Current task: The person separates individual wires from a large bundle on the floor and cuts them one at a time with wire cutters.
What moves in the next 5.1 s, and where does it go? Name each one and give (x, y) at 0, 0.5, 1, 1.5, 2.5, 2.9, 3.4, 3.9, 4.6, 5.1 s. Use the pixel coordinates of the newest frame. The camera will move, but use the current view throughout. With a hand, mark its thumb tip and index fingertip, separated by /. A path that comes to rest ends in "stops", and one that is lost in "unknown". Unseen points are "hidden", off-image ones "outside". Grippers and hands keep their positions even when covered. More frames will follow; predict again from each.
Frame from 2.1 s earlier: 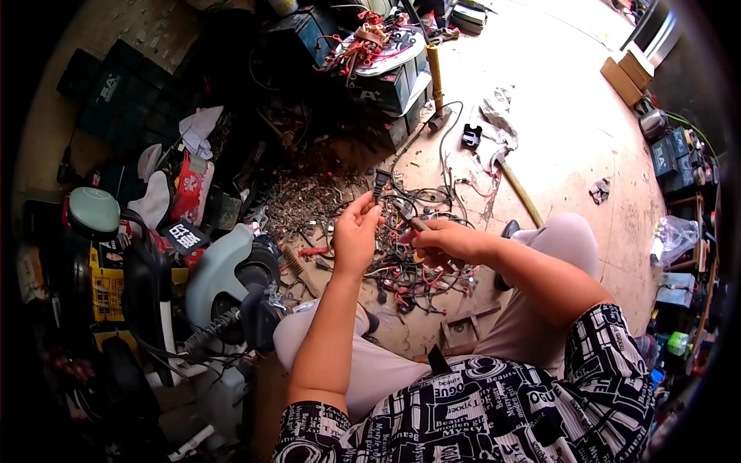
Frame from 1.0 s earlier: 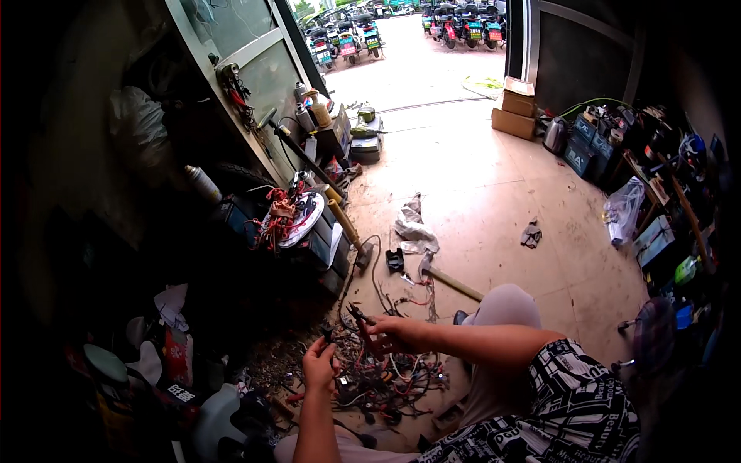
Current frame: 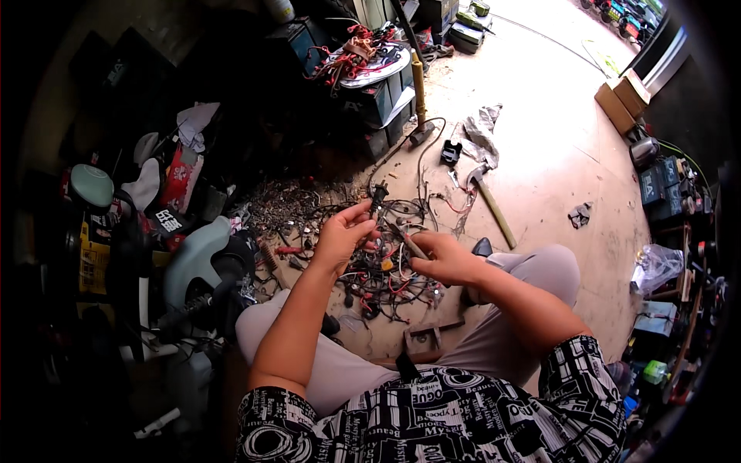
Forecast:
red-handled wire cutters: (406, 240) (402, 242) (404, 241) (413, 240) (404, 247) (399, 252) (412, 213) (442, 224) (531, 203) (422, 209)
black power plug: (380, 194) (387, 207) (390, 210) (408, 211) (393, 221) (384, 230) (391, 234) hidden hidden (544, 204)
short piece of wire: (373, 214) (378, 225) (379, 228) (388, 230) hidden hidden hidden (381, 239) (377, 228) (374, 219)
left hand: (372, 221)/(369, 203) (377, 233)/(376, 214) (380, 237)/(379, 215) (386, 238)/(388, 220) (385, 234)/(379, 241) (372, 229)/(375, 239) (392, 243)/(391, 259) (378, 239)/(383, 235) (374, 234)/(377, 226) (368, 226)/(369, 216)
right hand: (411, 262)/(415, 256) (411, 265)/(410, 258) (407, 255)/(411, 257) (411, 247)/(419, 246) (408, 256)/(418, 253) (406, 258)/(417, 256) (398, 231)/(402, 238) (437, 241)/(444, 247) (519, 199)/(509, 210) (409, 224)/(413, 229)

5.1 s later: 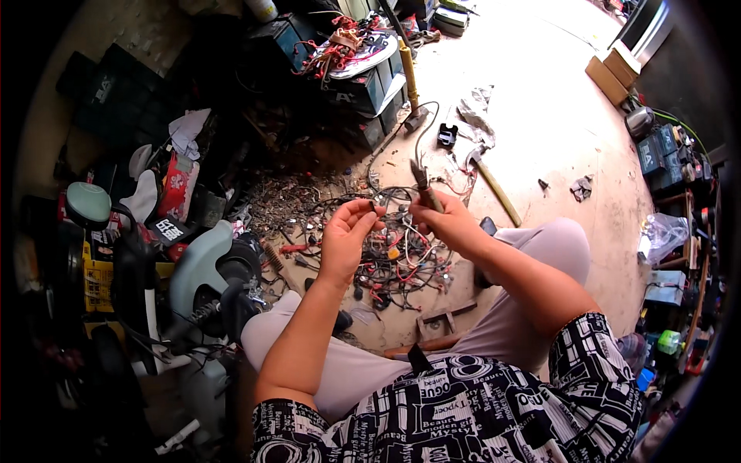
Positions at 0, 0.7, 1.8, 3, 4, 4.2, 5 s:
red-handled wire cutters: (425, 191) (394, 206) hidden (388, 210) (387, 213) stops
left hand: (371, 213)/(371, 203) (367, 216)/(363, 205) (402, 225)/(393, 217) (366, 210)/(365, 199) (364, 214)/(370, 209) (368, 216)/(374, 211) (370, 221)/(377, 215)
right hand: (413, 208)/(417, 213) (378, 220)/(383, 217) (387, 209)/(386, 197) (399, 229)/(402, 208) (399, 232)/(407, 213) stops

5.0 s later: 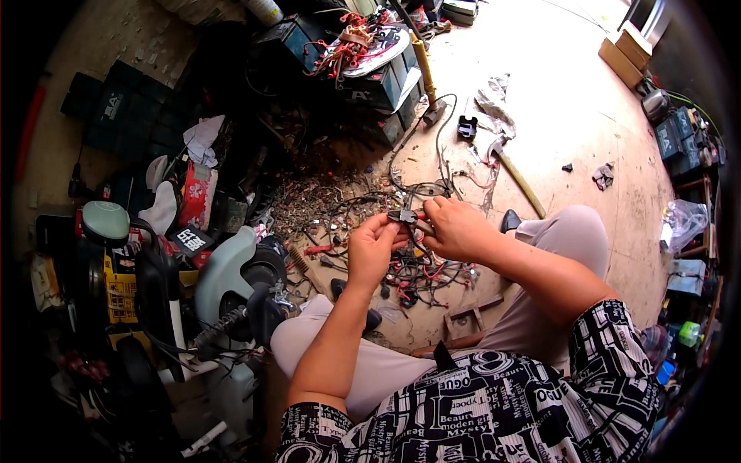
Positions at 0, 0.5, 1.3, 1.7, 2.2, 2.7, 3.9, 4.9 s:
red-handled wire cutters: (413, 219) (418, 225) (424, 258) (430, 239) (444, 293) (444, 297) (420, 225) (422, 221)
short piece of wire: (394, 220) (401, 224) (401, 260) (412, 242) (424, 305) (421, 312) (397, 251) (392, 241)
left hand: (395, 223)/(401, 216) (404, 229)/(409, 223) (401, 267)/(398, 265) (412, 249)/(409, 255) (419, 313)/(417, 313) (412, 322)/(414, 325) (391, 259)/(395, 257) (387, 247)/(380, 246)
right hand: (428, 235)/(434, 216) (430, 239)/(439, 226) (444, 266)/(451, 258) (437, 244)/(447, 239) (460, 294)/(465, 285) (465, 293)/(462, 283) (405, 244)/(406, 249) (404, 239)/(401, 242)

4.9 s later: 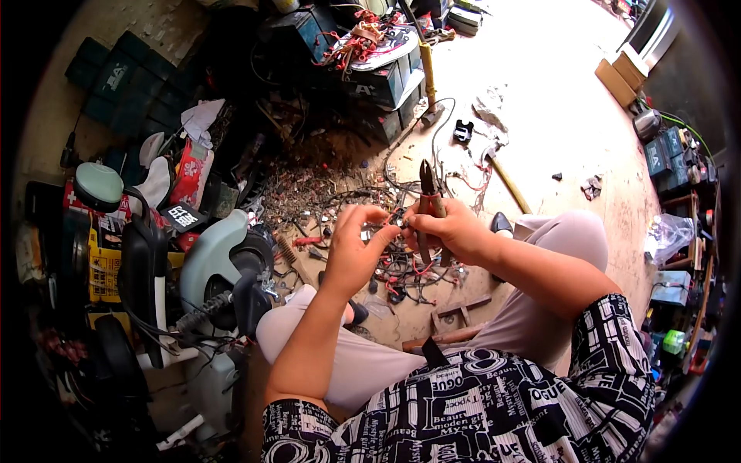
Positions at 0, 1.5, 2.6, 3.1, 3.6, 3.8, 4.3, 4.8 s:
red-handled wire cutters: (430, 203) (429, 201) (418, 199) (407, 208) (410, 193) (412, 193) (417, 188) (430, 178)
short piece of wire: (398, 221) (407, 213) (401, 211) (401, 212) (402, 212) (402, 212) (403, 210) (407, 194)
left hand: (394, 226)/(386, 226) (404, 215)/(406, 232) (394, 214)/(401, 224) (387, 208)/(398, 223) (396, 210)/(401, 226) (398, 215)/(402, 227) (404, 216)/(402, 232) (417, 199)/(413, 214)
right hand: (411, 219)/(407, 223) (415, 217)/(416, 215) (407, 217)/(406, 212) (404, 222)/(408, 210) (408, 214)/(409, 210) (403, 215)/(408, 220) (402, 205)/(408, 210) (417, 186)/(418, 200)

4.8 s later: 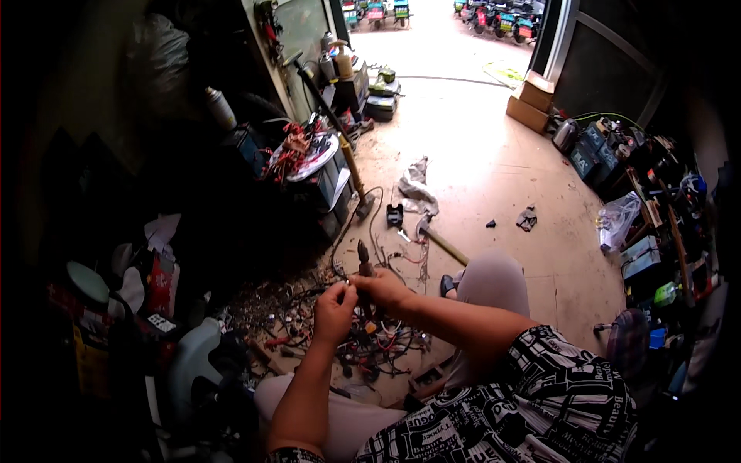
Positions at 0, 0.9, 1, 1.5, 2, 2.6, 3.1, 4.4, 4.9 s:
red-handled wire cutters: (365, 265) (373, 268) (373, 275) (374, 274) (357, 288) (359, 292) (359, 294) (363, 300) (363, 307)
short piece of wire: (348, 282) (364, 292) (364, 297) (340, 294) (339, 289) (339, 295) (339, 297) (341, 299) (342, 306)
left hand: (358, 284)/(357, 297) (360, 300)/(363, 300) (362, 306)/(363, 306) (338, 299)/(339, 294) (338, 293)/(334, 284) (343, 299)/(341, 290) (339, 299)/(346, 296) (336, 298)/(348, 302) (336, 304)/(349, 313)
right hand: (355, 273)/(360, 285) (361, 278)/(368, 288) (362, 284)/(368, 294) (366, 286)/(375, 290) (366, 298)/(371, 285) (370, 301)/(375, 287) (370, 304)/(375, 289) (373, 307)/(377, 292) (369, 312)/(376, 299)

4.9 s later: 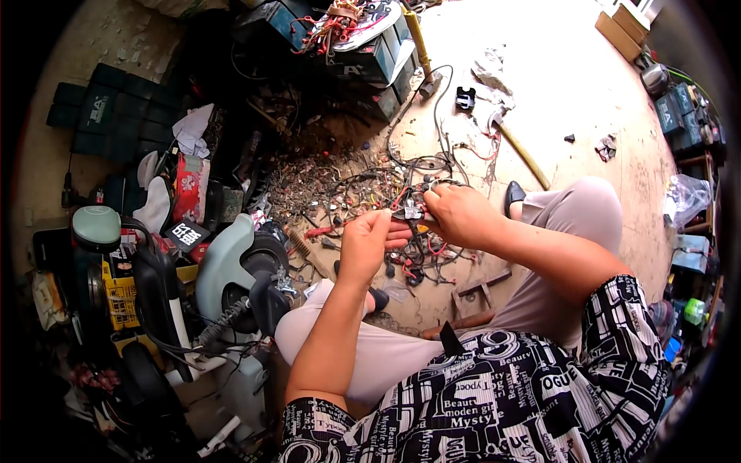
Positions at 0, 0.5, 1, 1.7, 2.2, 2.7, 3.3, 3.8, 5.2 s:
red-handled wire cutters: (419, 214) (416, 207) (418, 207) (416, 211) (417, 214) (418, 206) (439, 244) (487, 181) (451, 208)
short piece of wire: (394, 212) (389, 205) (391, 204) (390, 208) (390, 212) (400, 206) (418, 262) (423, 269) (432, 208)
left hand: (386, 209)/(401, 220) (384, 203)/(398, 211) (386, 202)/(400, 208) (384, 206)/(397, 213) (384, 209)/(397, 217) (406, 210)/(407, 214) (416, 265)/(416, 271) (416, 274)/(424, 280) (425, 215)/(402, 235)
right hand: (426, 221)/(436, 205) (424, 217)/(436, 200) (426, 217)/(439, 200) (422, 222)/(436, 205) (423, 225)/(436, 212) (424, 216)/(433, 208) (450, 246)/(457, 234) (480, 198)/(481, 195) (436, 216)/(447, 218)

